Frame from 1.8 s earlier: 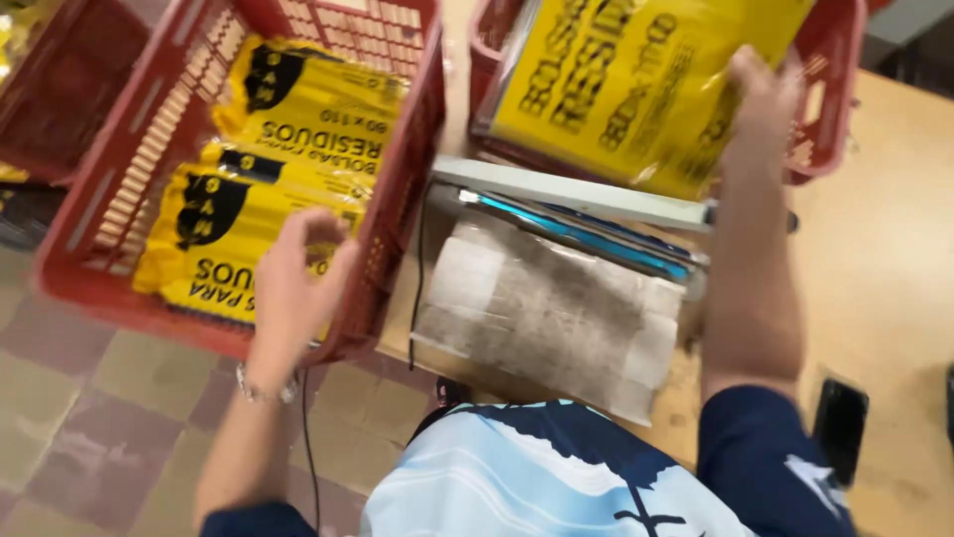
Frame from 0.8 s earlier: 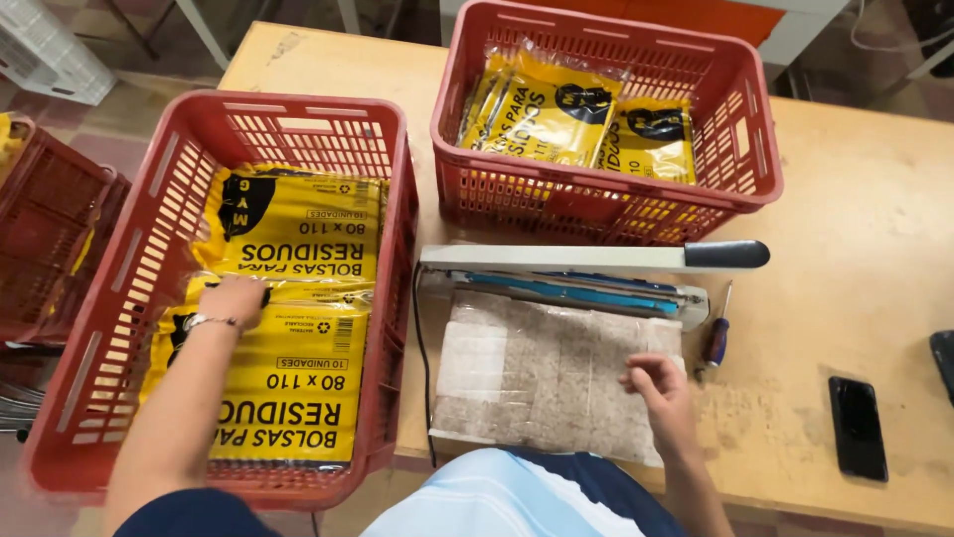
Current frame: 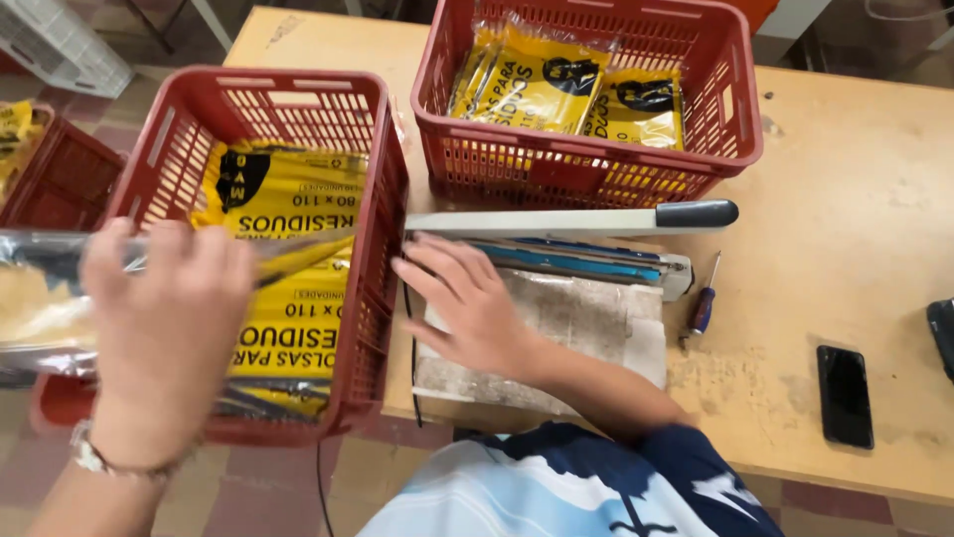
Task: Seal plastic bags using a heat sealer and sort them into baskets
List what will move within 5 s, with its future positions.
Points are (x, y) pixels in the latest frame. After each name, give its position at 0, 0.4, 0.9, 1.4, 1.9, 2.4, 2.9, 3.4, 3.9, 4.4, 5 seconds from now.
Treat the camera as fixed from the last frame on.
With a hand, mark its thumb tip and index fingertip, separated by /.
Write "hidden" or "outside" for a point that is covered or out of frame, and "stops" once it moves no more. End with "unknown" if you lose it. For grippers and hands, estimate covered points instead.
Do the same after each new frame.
yellow pack of garbage bags: (149, 291) (453, 390) (553, 355) (539, 343) (538, 337) (539, 337) (539, 328) (538, 328) (537, 332) (533, 325) (534, 318)
heat sealer lever with black handle: (574, 221) (574, 221) (574, 221) (574, 221) (574, 221) (574, 221) (574, 221) (574, 221) (550, 240) stops
left hand: (215, 243)/(215, 276) (425, 453)/(405, 480) (504, 320)/(489, 306) (472, 256)/(471, 259) (476, 264)/(470, 267) (475, 268)/(467, 269) (467, 264)/(457, 265) (465, 265)/(456, 269) (463, 263)/(456, 268) (487, 284)/(461, 279) (486, 289)/(464, 293)
right hand: (401, 322)/(400, 269) (518, 349)/(523, 319) (577, 342)/(600, 328) (596, 270)/(601, 267) (611, 260)/(613, 255) (605, 272)/(613, 265) (602, 268)/(603, 263) (603, 225)/(602, 221) (568, 223)/(582, 235) (554, 228)/(574, 239) (551, 232)/(576, 240)

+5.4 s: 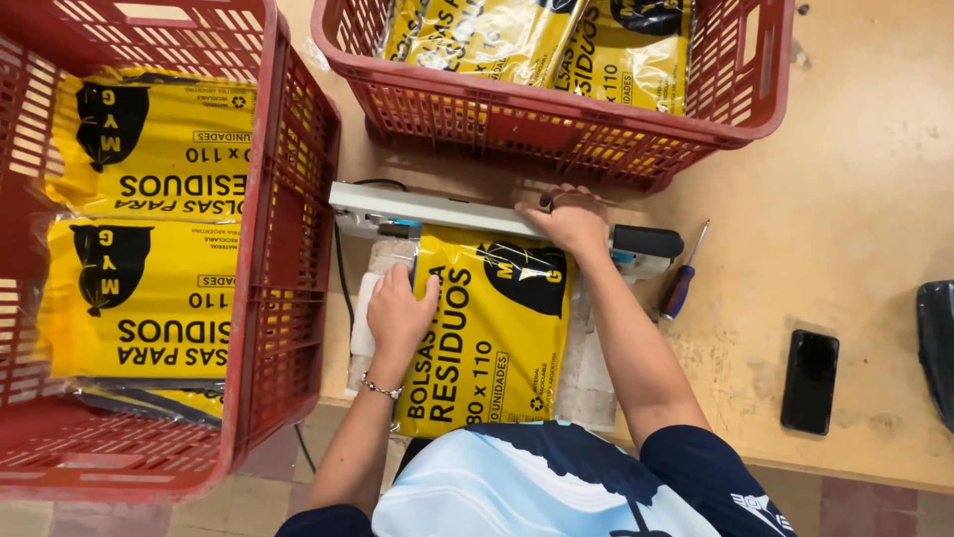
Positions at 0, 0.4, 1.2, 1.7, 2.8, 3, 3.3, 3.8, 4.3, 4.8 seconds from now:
yellow pack of garbage bags: (483, 330) (483, 334) (490, 336) (490, 387) (449, 393) (453, 243) outside (467, 33) stops
yellow pack of garbage bags: (140, 301) (140, 301) (140, 301) (140, 301) (140, 301) (140, 301) (140, 301) (206, 293) (194, 306) outside
heat sealer lever with black handle: (507, 219) (504, 219) (523, 214) (536, 206) stops
left hand: (438, 281)/(413, 279) (440, 280)/(412, 280) (442, 300)/(424, 298) (440, 366)/(424, 359) (339, 511)/(339, 497) (94, 478)/(94, 474) (111, 270)/(122, 272) (157, 229)/(171, 224) (93, 270)/(106, 257) (88, 440)/(73, 459)
right hand: (516, 208)/(546, 207) (516, 208)/(545, 213) (504, 220)/(518, 212) (454, 349)/(495, 345) (473, 374)/(470, 364) (506, 259)/(509, 254) outside (544, 217)/(552, 182) (414, 303)/(410, 282) (118, 393)/(61, 282)

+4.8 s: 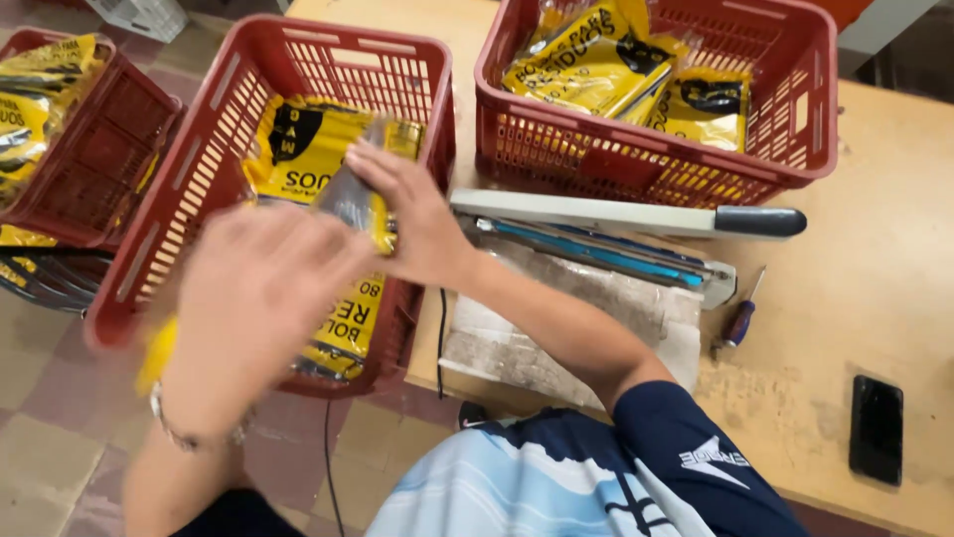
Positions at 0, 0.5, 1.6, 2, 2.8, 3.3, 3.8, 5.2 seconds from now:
yellow pack of garbage bags: (283, 254) (559, 341) (559, 340) (558, 338) (556, 340) (560, 339) (553, 336) (556, 352)
heat sealer lever with black handle: (629, 213) (629, 213) (629, 213) (629, 213) (629, 213) (629, 213) (605, 225) (582, 243)
left hand: (360, 249)/(362, 249) (467, 505)/(311, 520) (520, 244)/(516, 245) (513, 249)/(513, 247) (506, 240)/(500, 247) (514, 243)/(499, 241) (644, 341)/(642, 297) (528, 300)/(502, 281)
right hand: (338, 259)/(353, 157) (624, 310)/(624, 284) (653, 280)/(655, 279) (657, 279)/(660, 279) (649, 263)/(648, 262) (669, 251)/(669, 253) (615, 199)/(626, 208) (614, 230)/(620, 234)

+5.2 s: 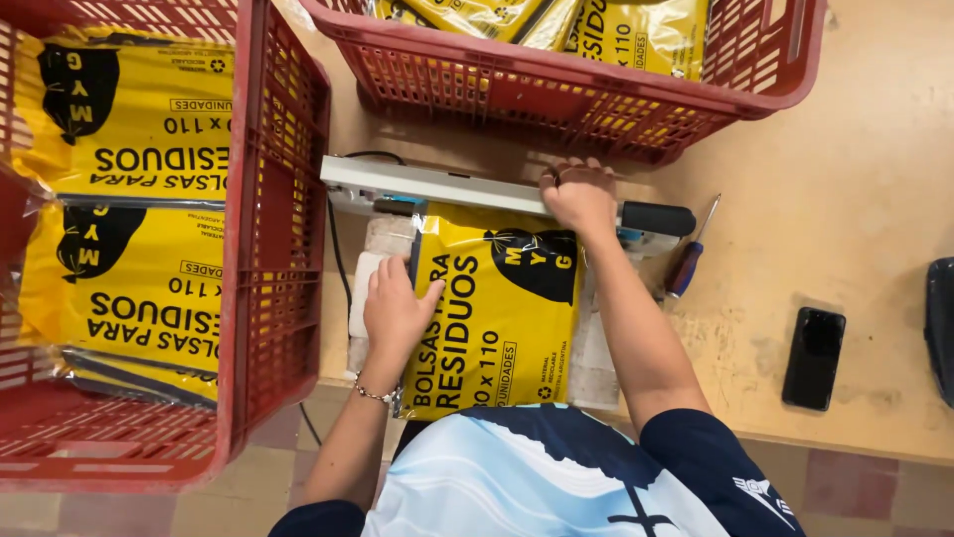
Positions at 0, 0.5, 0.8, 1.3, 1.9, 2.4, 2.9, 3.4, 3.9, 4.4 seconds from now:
yellow pack of garbage bags: (495, 310) (493, 310) (493, 309) (491, 302) (486, 295) (541, 106) outside stops
yellow pack of garbage bags: (131, 119) (131, 119) (131, 119) (131, 119) (131, 119) (131, 119) (131, 119) (155, 98) outside (468, 320)
heat sealer lever with black handle: (507, 195) (508, 196) (510, 195) (508, 191) (542, 166) stops
left hand: (443, 284)/(410, 263) (443, 285)/(411, 263) (445, 289)/(410, 265) (444, 287)/(408, 266) (433, 317)/(423, 312) (257, 397)/(203, 371) (164, 184)/(140, 182) (139, 150)/(123, 161) outside (377, 319)/(368, 300)
right hand: (542, 177)/(553, 176) (544, 178)/(554, 177) (546, 177)/(553, 175) (546, 172)/(552, 171) (565, 266)/(583, 238) (585, 208)/(614, 177) (614, 57)/(638, 17) (552, 312)/(548, 301) (425, 282)/(436, 199) (521, 320)/(537, 289)

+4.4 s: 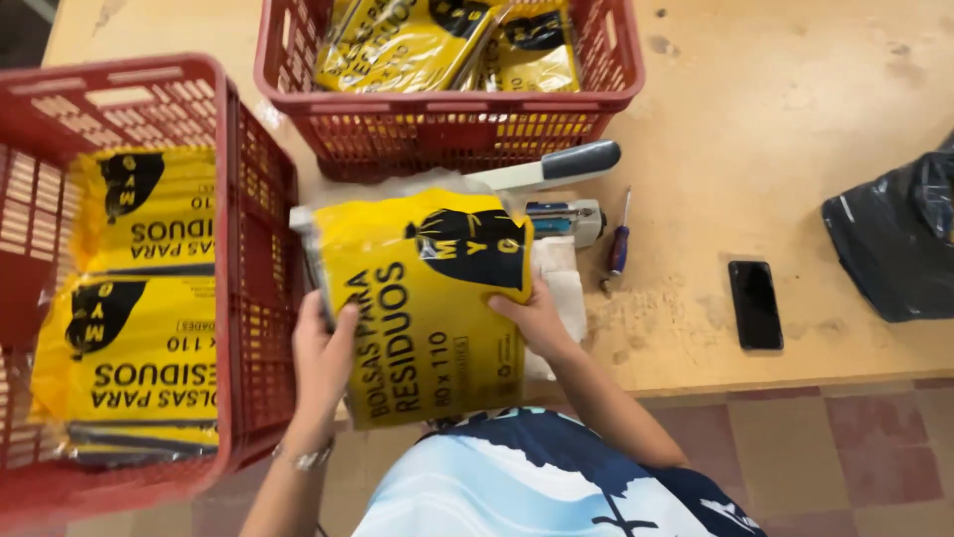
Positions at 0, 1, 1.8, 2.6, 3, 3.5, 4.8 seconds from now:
yellow pack of garbage bags: (429, 298) (460, 314) (462, 315) (456, 317) (455, 311) (459, 310) (462, 315)
heat sealer lever with black handle: (492, 179) (492, 179) (492, 179) (456, 213) (455, 215) (457, 215) (459, 193)
left hand: (352, 307)/(343, 296) (379, 228)/(374, 241) (378, 236)/(369, 251) (387, 239)/(372, 246) (408, 270)/(375, 264) (413, 274)/(383, 277) (411, 287)/(389, 285)
right hand: (480, 302)/(487, 275) (526, 226)/(531, 223) (507, 196)/(509, 199) (473, 188)/(490, 195) (470, 190)/(489, 197) (470, 191)/(489, 197) (491, 170)/(483, 167)

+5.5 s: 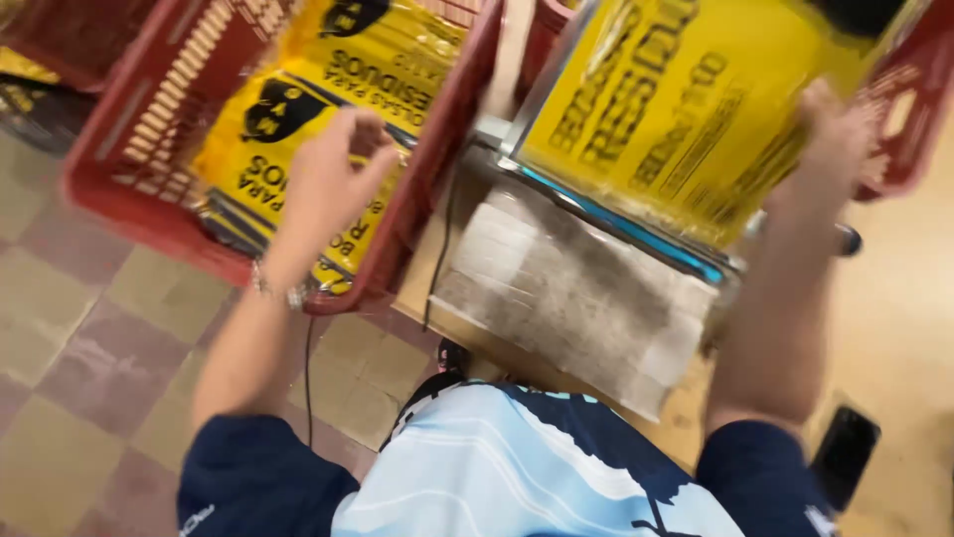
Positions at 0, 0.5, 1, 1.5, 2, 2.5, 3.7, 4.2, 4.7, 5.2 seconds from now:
yellow pack of garbage bags: (701, 97) outside stops
yellow pack of garbage bags: (291, 172) (319, 176) (292, 147) (385, 151) (561, 301) (553, 305) (561, 287) stops
heat sealer lever with black handle: (662, 180) (667, 179) (667, 179) (667, 179) (667, 179) (667, 179) (667, 179) (667, 179) (617, 195) (619, 201)
left hand: (396, 156)/(379, 134) (335, 121)/(348, 116) (284, 105)/(282, 103) (516, 305)/(493, 291) (532, 262)/(524, 248) (538, 195)/(534, 200) (534, 185)/(527, 181) (534, 181)/(524, 178) (532, 178)/(525, 175) (543, 218)/(518, 204)
right hand: (803, 91)/(828, 84) (671, 185)/(687, 164) (545, 225)/(545, 210) (527, 295)/(530, 209) (610, 325)/(631, 313) (657, 271)/(663, 272) (671, 237)/(671, 239) (710, 207)/(709, 211) (650, 176)/(656, 186) (652, 184)/(654, 197)

